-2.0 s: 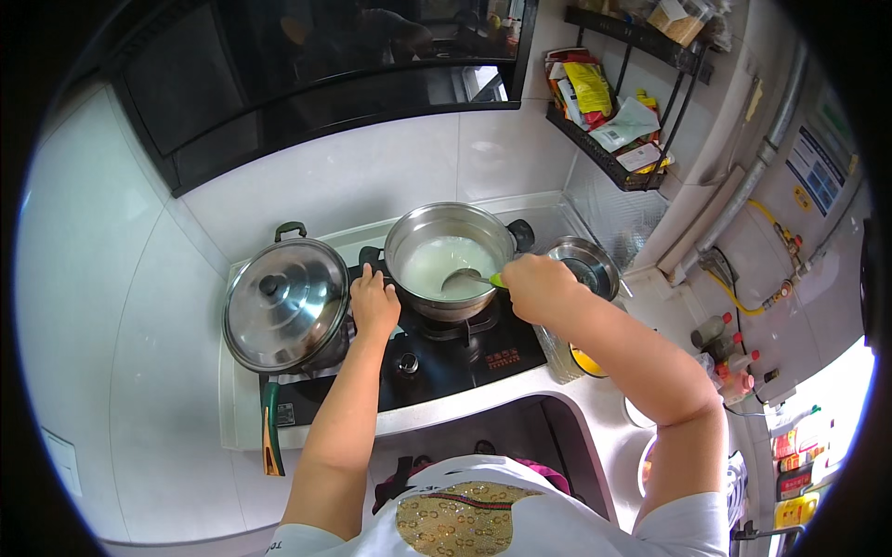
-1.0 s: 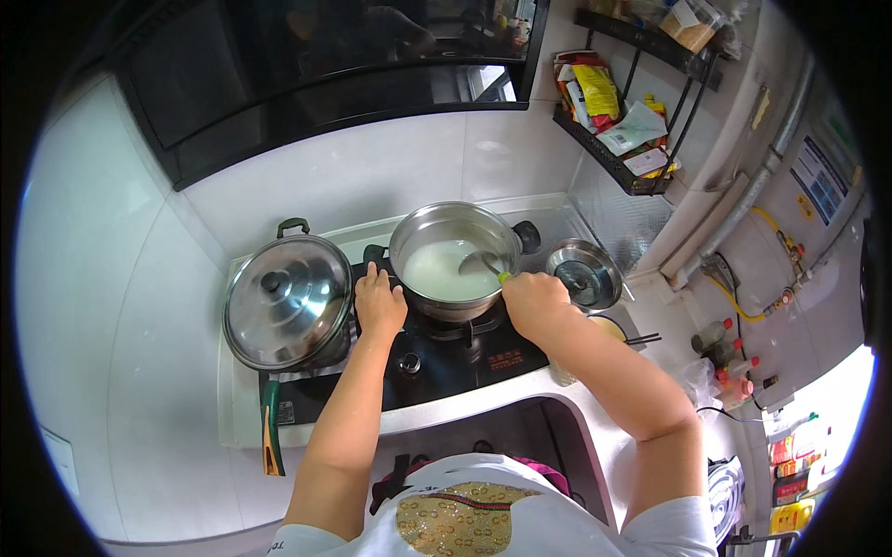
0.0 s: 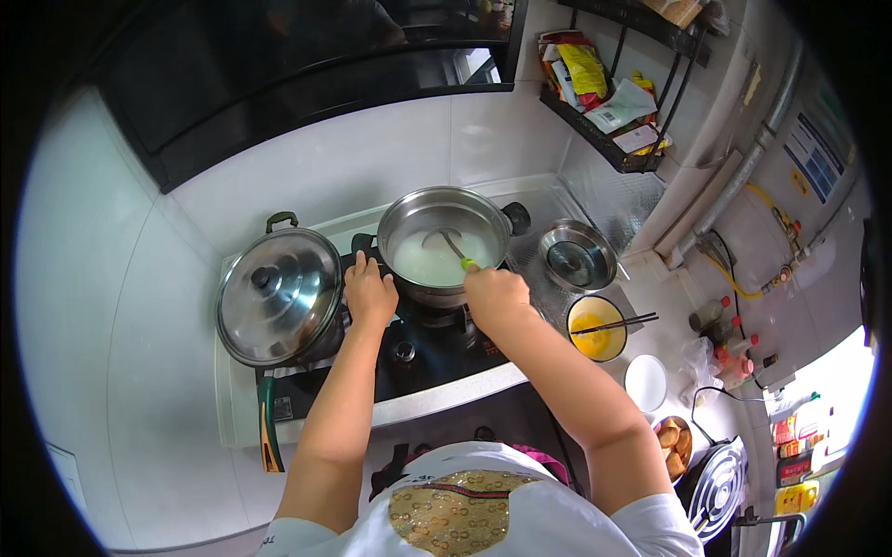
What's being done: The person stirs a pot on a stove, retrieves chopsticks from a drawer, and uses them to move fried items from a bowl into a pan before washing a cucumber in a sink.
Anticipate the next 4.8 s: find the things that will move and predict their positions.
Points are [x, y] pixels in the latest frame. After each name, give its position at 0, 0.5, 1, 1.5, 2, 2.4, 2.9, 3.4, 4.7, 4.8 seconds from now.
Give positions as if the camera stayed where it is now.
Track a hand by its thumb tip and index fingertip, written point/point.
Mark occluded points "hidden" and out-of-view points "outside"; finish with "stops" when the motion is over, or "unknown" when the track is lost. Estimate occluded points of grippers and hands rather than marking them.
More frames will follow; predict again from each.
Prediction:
metal ladle with green handle: [456, 252] [458, 272] [454, 244] [475, 267] [443, 251] [467, 257] [454, 265] [477, 244] [463, 281] [463, 281]
left hand: [386, 277]/[370, 260] [386, 278]/[370, 260] [386, 280]/[369, 261] [386, 279]/[369, 261] [387, 281]/[368, 262] [387, 282]/[370, 262] [390, 281]/[371, 262] [404, 291]/[386, 269] [511, 422]/[511, 406] [519, 444]/[519, 434]
right hand: [481, 292]/[482, 284] [498, 267]/[489, 261] [489, 282]/[484, 267] [511, 265]/[504, 258] [477, 286]/[476, 282] [490, 269]/[495, 275] [504, 271]/[506, 286] [517, 284]/[523, 268] [518, 449]/[534, 434] [554, 474]/[562, 470]

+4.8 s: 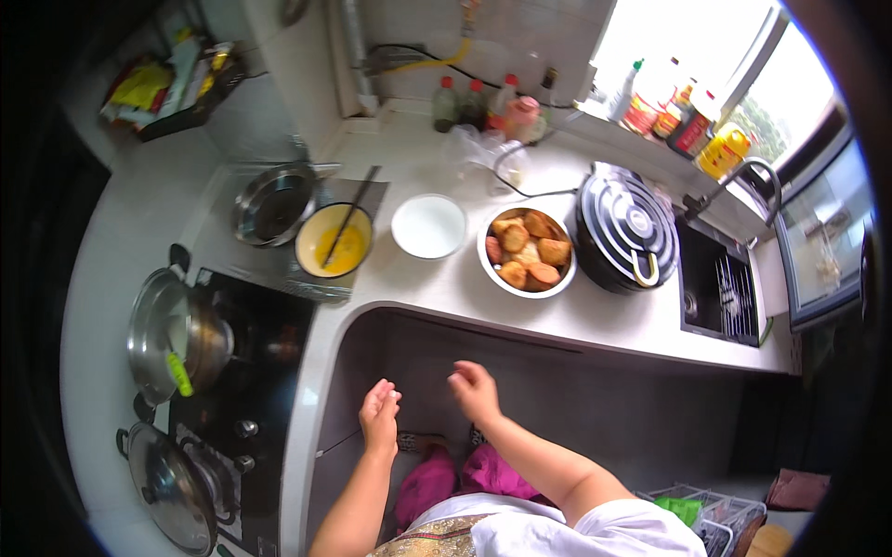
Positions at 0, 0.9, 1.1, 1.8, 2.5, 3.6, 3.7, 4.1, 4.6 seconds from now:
dark pull-out dish drawer: [467, 334] [511, 332] [502, 353] [485, 397] stops
left hand: [389, 391]/[385, 380] [444, 322]/[477, 318] [441, 352]/[470, 351] [442, 414]/[450, 434] [495, 393]/[495, 390] [504, 346]/[512, 350] stops
right hand: [450, 376]/[455, 363] [550, 345]/[526, 332] [544, 364]/[518, 358] [511, 426]/[499, 430] [551, 387]/[548, 386] [531, 331]/[530, 327] stops

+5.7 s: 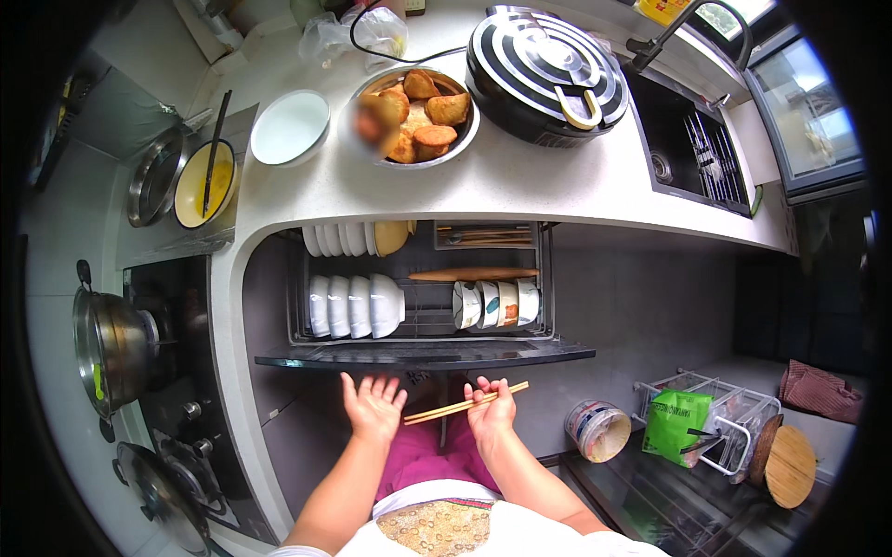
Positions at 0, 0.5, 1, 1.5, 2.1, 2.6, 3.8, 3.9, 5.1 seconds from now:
dark pull-out dish drawer: [425, 313] [424, 308] [431, 242] [436, 227] hidden hidden hidden hidden hidden
pair of wooden chopsticks: [466, 404] [465, 365] [466, 293] [467, 264] [563, 175] [611, 146] outside outside outside
round black electric pan lid: [548, 67] [548, 67] [548, 67] [548, 67] [548, 67] [545, 73] outside outside outside
left hand: [344, 374]/[375, 371] [330, 341]/[368, 345] [316, 261]/[360, 260] [315, 216]/[361, 195] [373, 231]/[390, 229] [528, 122]/[525, 118] outside outside outside
right hand: [502, 381]/[493, 385] [508, 348]/[499, 350] [507, 264]/[496, 269] [506, 238]/[502, 241] [620, 174]/[603, 178] [573, 135]/[573, 117] outside outside outside

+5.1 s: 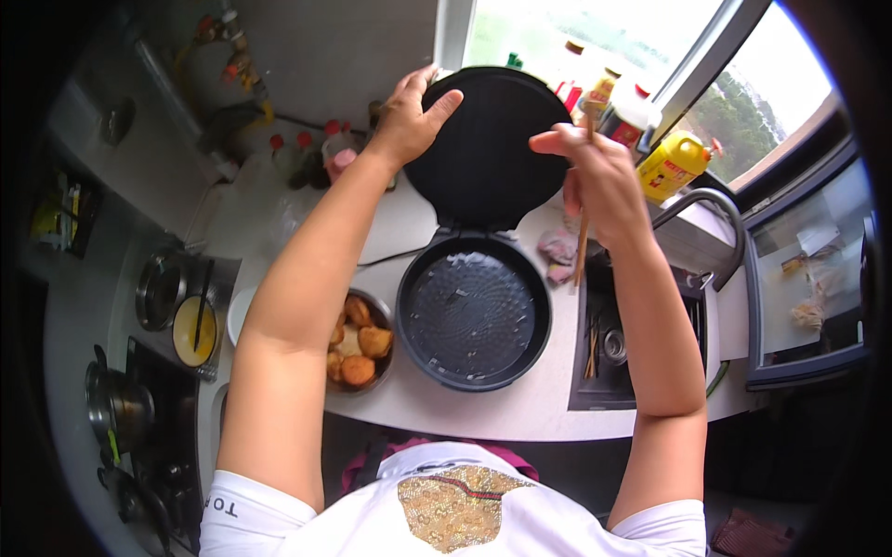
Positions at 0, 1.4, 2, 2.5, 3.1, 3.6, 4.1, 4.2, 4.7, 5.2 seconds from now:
pair of wooden chopsticks: [584, 206] [399, 343] [463, 362] [502, 390] [409, 396] [425, 374] [483, 401] [475, 409] [394, 369] [343, 376]
round golden fried cake: [332, 327] [332, 327] [408, 308] [441, 323] stops
round orange fried cake: [357, 369] [357, 369] [357, 369] [357, 369] [357, 369] [367, 348] [460, 355] stops
left hand: [456, 96]/[430, 69] [295, 342]/[309, 342] [309, 348]/[324, 349] [321, 345]/[337, 347] [304, 349]/[319, 352] [309, 346]/[323, 348] [311, 344]/[327, 347] [309, 342]/[324, 344] [285, 347]/[299, 347] [292, 349]/[305, 348]
right hand: [566, 128]/[549, 153] [412, 333]/[408, 336] [476, 363]/[471, 361] [520, 394]/[514, 391] [415, 392]/[416, 393] [444, 362]/[438, 367] [490, 398]/[486, 403] [483, 405]/[479, 408] [403, 365]/[402, 368] [338, 379]/[339, 374]

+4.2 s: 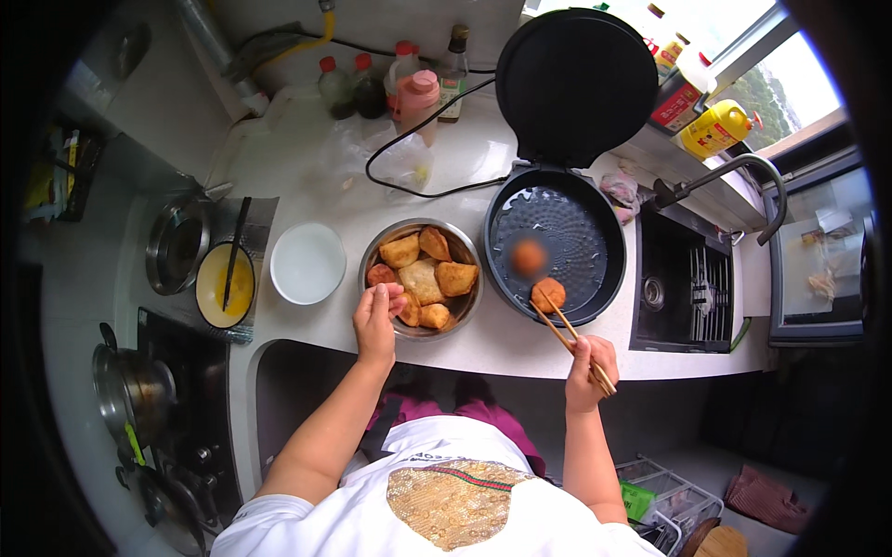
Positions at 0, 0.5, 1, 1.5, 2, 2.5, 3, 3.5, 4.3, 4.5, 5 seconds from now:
pair of wooden chopsticks: [576, 344] [487, 308] [431, 320] [467, 297] [597, 333] [502, 329] [483, 319] [492, 319] [565, 251] [575, 255] [525, 280]
round reddish fried cake: [381, 276] [381, 276] [381, 276] [402, 266] [579, 291] stops
large golden fried dumpling: [456, 278] [456, 278] [456, 278] [456, 278] [456, 278] [455, 275] [455, 270] [455, 255] [536, 210] [538, 211] [538, 222]
left hand: [378, 285]/[395, 287] [347, 294]/[361, 293] [355, 295]/[367, 294] [357, 297]/[369, 295] [383, 287]/[397, 287] [371, 292]/[384, 292] [376, 293]/[389, 292] [429, 258]/[438, 256] [460, 261]/[467, 256] [451, 267]/[458, 263] [393, 270]/[404, 269]
right hand: [583, 339]/[579, 343] [499, 302]/[495, 306] [424, 324]/[427, 318] [482, 294]/[477, 298] [600, 330]/[600, 329] [498, 325]/[501, 320] [473, 329]/[482, 320] [484, 325]/[492, 319] [558, 250]/[563, 248] [569, 251]/[575, 247] [510, 258]/[504, 261]

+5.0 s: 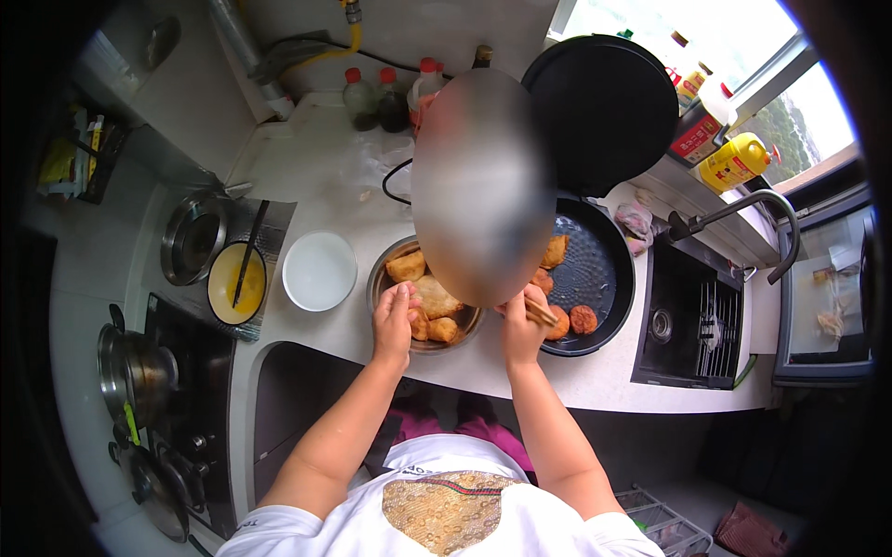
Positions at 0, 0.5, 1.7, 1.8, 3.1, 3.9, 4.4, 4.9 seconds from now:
metal ladle with green handle: [130, 415] [130, 415] [130, 415] [130, 415] [130, 415] [130, 415] [130, 415] [127, 396]
pair of wooden chopsticks: [530, 306] [535, 309] [605, 314] [563, 302] [455, 278] [433, 322] [305, 444] hidden
left hand: [401, 286]/[412, 285] [411, 267]/[419, 263] [552, 266]/[544, 257] [493, 276]/[489, 267] [397, 298]/[389, 285] [371, 355]/[364, 345] [251, 413]/[245, 404] [165, 450]/[159, 447]
right hand: [516, 284]/[510, 286] [531, 289]/[523, 293] [626, 322]/[613, 319] [586, 301]/[574, 300] [460, 277]/[465, 271] [471, 348]/[449, 311] [218, 417]/[192, 392] [144, 402]/[143, 389]

